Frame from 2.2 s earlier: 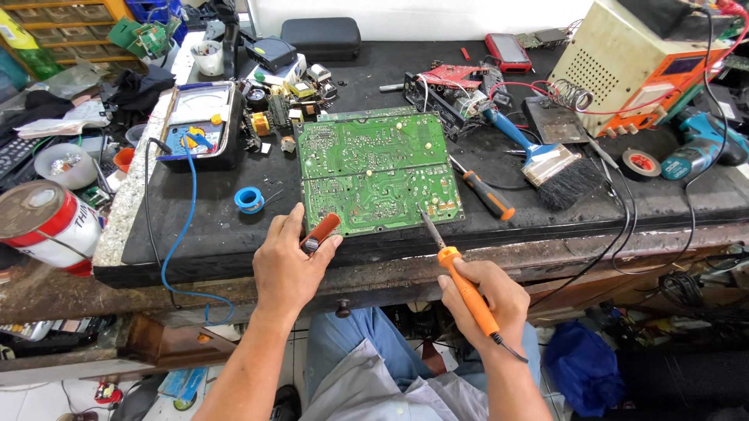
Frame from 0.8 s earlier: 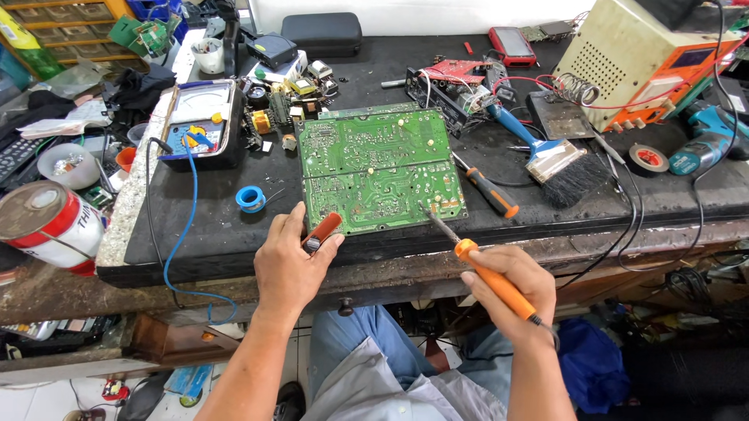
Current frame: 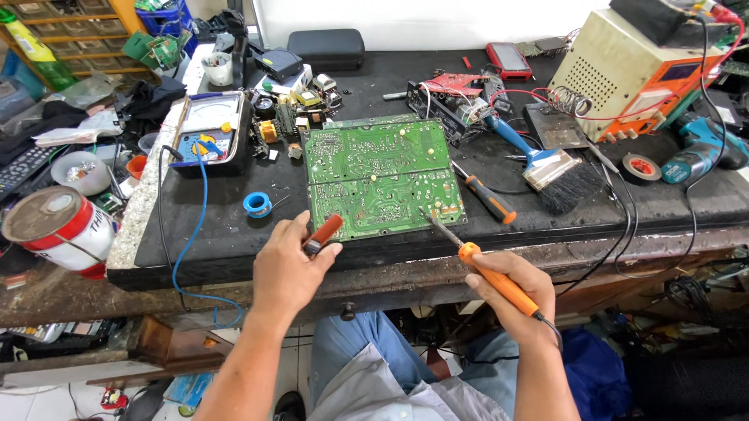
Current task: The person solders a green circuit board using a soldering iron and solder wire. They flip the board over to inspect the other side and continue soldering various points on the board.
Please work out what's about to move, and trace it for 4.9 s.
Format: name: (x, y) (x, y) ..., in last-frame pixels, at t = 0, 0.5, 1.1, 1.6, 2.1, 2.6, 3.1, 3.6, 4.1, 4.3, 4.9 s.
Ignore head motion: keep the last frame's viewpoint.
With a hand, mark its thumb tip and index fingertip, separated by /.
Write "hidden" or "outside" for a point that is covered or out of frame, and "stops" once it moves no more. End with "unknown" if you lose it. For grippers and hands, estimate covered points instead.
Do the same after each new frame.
orange soldering iron: (490, 274) (484, 273) (483, 277) (489, 275) (487, 277) (488, 277) (477, 280) (471, 283) (473, 287) (480, 283) (488, 273)
red and black desoldering pump: (314, 246) (260, 203) (360, 214) (400, 204) (405, 204) (406, 204) (407, 204) (409, 204) (283, 183) (264, 189) (305, 228)
left hand: (338, 251)/(308, 215) (273, 216)/(262, 187) (369, 221)/(371, 211) (405, 212)/(396, 203) (410, 213)/(402, 201) (412, 213)/(404, 201) (413, 213)/(403, 203) (412, 210)/(405, 202) (301, 189)/(285, 182) (279, 195)/(263, 189) (332, 236)/(303, 202)
right hand: (468, 277)/(472, 259) (463, 279)/(470, 259) (463, 273)/(476, 259) (472, 270)/(488, 257) (471, 271)/(485, 259) (472, 272)/(484, 260) (459, 277)/(474, 261) (454, 278)/(468, 266) (455, 282)/(470, 268) (464, 277)/(479, 267) (478, 271)/(488, 263)

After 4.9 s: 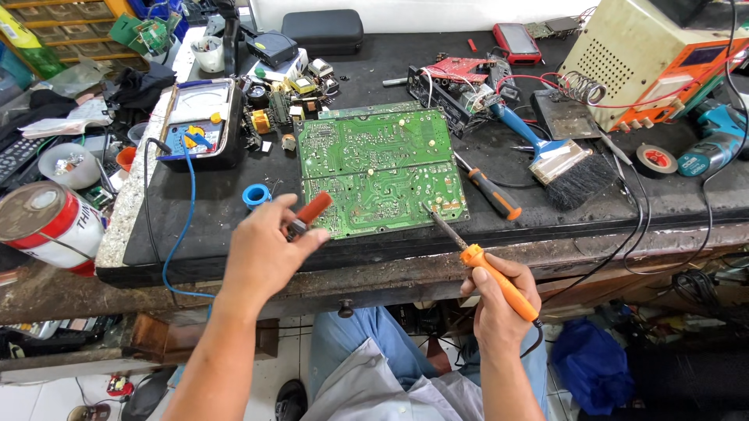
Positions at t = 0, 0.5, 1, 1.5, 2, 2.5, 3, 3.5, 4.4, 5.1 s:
orange soldering iron: (489, 272) (478, 283) (480, 280) (488, 273) (485, 276) (467, 285) (468, 285) (476, 282) (480, 280) (481, 278)
red and black desoldering pump: (297, 226) (304, 224) (304, 226) (304, 228) (304, 227) (305, 227) (304, 227) (304, 227) (321, 164) (414, 122)
left hand: (325, 234)/(295, 199) (328, 237)/(299, 195) (327, 237)/(299, 195) (319, 236)/(294, 198) (321, 237)/(296, 197) (326, 237)/(299, 194) (325, 237)/(298, 194) (327, 237)/(298, 194) (341, 178)/(346, 157) (433, 132)/(436, 113)
right hand: (479, 271)/(489, 262) (462, 276)/(477, 266) (464, 275)/(479, 266) (475, 272)/(490, 261) (464, 275)/(483, 261) (447, 281)/(461, 274) (448, 286)/(459, 273) (457, 284)/(460, 268) (458, 281)/(464, 264) (458, 278)/(466, 258)

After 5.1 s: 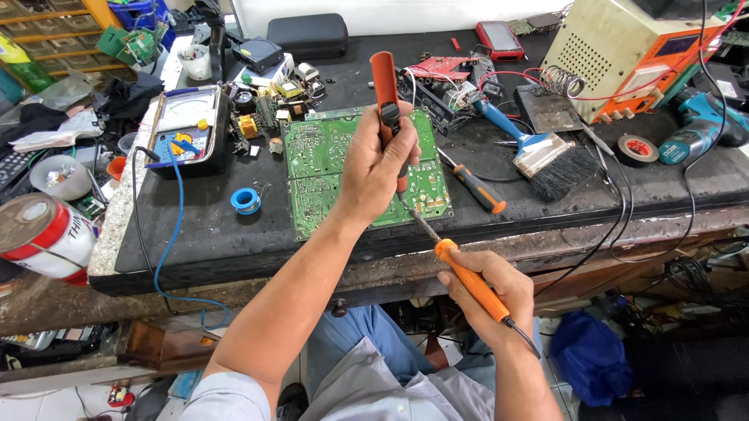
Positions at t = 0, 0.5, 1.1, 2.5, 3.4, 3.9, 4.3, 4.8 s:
orange soldering iron: (465, 274) (464, 274) (466, 275) (501, 254) (489, 260) (487, 263) (486, 266) (478, 271)
red and black desoldering pump: (391, 123) (394, 124) (395, 123) (332, 256) (293, 235) stops
left hand: (409, 131)/(412, 113) (408, 128)/(414, 115) (409, 128)/(415, 117) (366, 253)/(349, 233) (323, 237)/(285, 200) stops
right hand: (443, 274)/(449, 255) (442, 274)/(449, 256) (442, 275)/(449, 257) (488, 250)/(499, 241) (475, 257)/(488, 243) (471, 260)/(486, 248) (473, 262)/(484, 255) (465, 268)/(480, 259)

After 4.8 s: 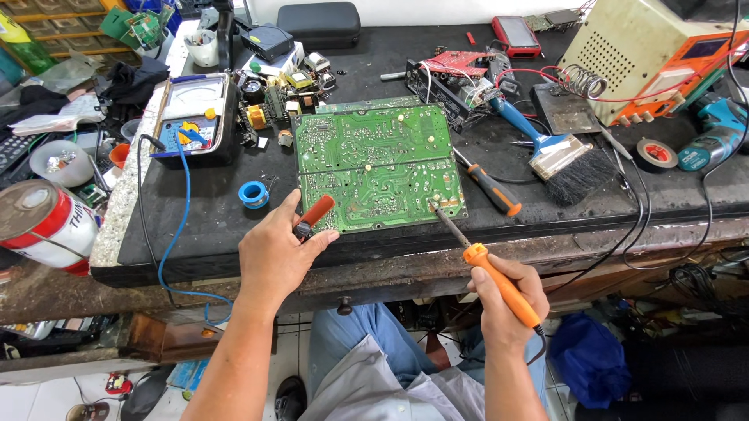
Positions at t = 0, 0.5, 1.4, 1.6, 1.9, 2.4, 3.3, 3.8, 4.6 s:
orange soldering iron: (491, 274) (494, 271) (498, 268) (498, 268) (504, 260) (507, 258) (495, 269) (501, 264) (495, 269)
red and black desoldering pump: (303, 230) (302, 230) (303, 227) (303, 228) (303, 229) (304, 228) (305, 229) (303, 227) (292, 215)
left hand: (334, 234)/(296, 192) (333, 235)/(296, 192) (332, 232)/(295, 193) (331, 232)/(295, 194) (331, 232)/(296, 195) (332, 232)/(295, 194) (330, 232)/(296, 195) (330, 230)/(295, 193) (317, 222)/(303, 201)
right hand: (479, 270)/(494, 261) (479, 268)/(493, 259) (483, 266)/(500, 250) (484, 267)/(501, 250) (491, 264)/(503, 246) (492, 259)/(505, 244) (479, 269)/(496, 254) (487, 265)/(503, 246) (479, 269)/(496, 253)

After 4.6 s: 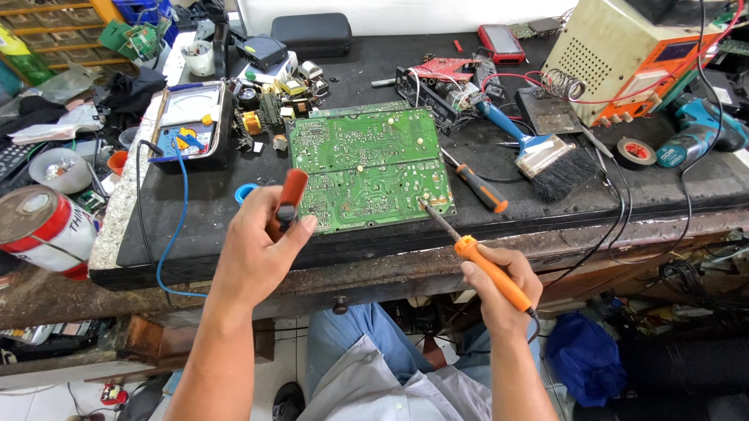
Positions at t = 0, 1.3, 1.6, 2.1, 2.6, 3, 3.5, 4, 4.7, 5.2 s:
orange soldering iron: (483, 263) (486, 259) (487, 259) (511, 267) (504, 259) (499, 249) (493, 246) (484, 241) (509, 152) (491, 144)
red and black desoldering pump: (286, 213) (391, 131) (392, 130) (426, 143) (382, 231) (335, 230) (274, 146) (266, 172) (254, 206) (254, 206)
left hand: (310, 219)/(296, 200) (408, 139)/(410, 121) (407, 136)/(410, 122) (440, 158)/(444, 149) (383, 234)/(390, 278) (340, 238)/(350, 228) (279, 184)/(270, 145) (291, 186)/(284, 158) (341, 233)/(302, 174) (343, 229)/(306, 173)
right hand: (467, 264)/(484, 248) (469, 258)/(487, 241) (468, 259)/(487, 242) (493, 261)/(512, 249) (493, 256)/(508, 240) (490, 246)/(499, 235) (481, 243)/(493, 229) (464, 240)/(483, 223) (514, 130)/(506, 145) (489, 126)/(484, 139)

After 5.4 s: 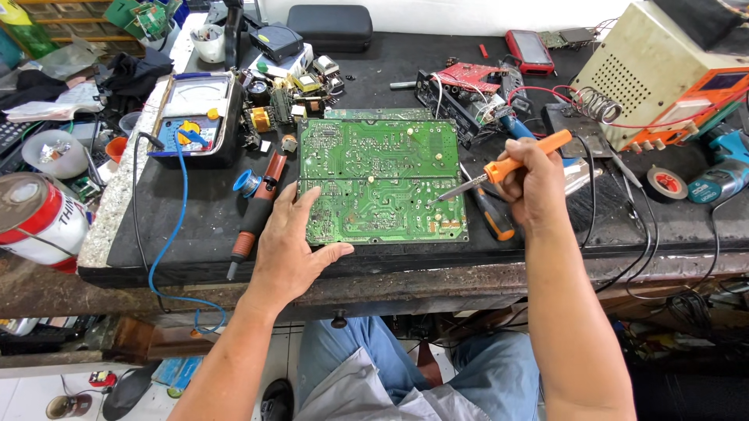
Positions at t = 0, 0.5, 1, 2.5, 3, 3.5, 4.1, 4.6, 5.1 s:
orange soldering iron: (510, 165) (553, 186) (518, 280) (668, 257) (734, 135) (679, 125) (636, 138) stops
green circuit board: (382, 181) (382, 181) (382, 181) (382, 181) (382, 181) (382, 181) (385, 176) (391, 151) (386, 163)
left hand: (350, 246)/(317, 187) (350, 247)/(317, 189) (350, 247)/(316, 189) (352, 248)/(322, 191) (353, 249)/(323, 191) (356, 247)/(329, 198) (374, 237)/(375, 218) (355, 124)/(345, 121) (369, 112)/(364, 120)
right hand: (509, 144)/(504, 158) (552, 166)/(552, 183) (508, 272)/(515, 264) (671, 245)/(673, 250) (726, 112)/(724, 133) (669, 104)/(680, 117) (596, 112)/(575, 114) (472, 209)/(481, 187) (429, 171)/(461, 159)

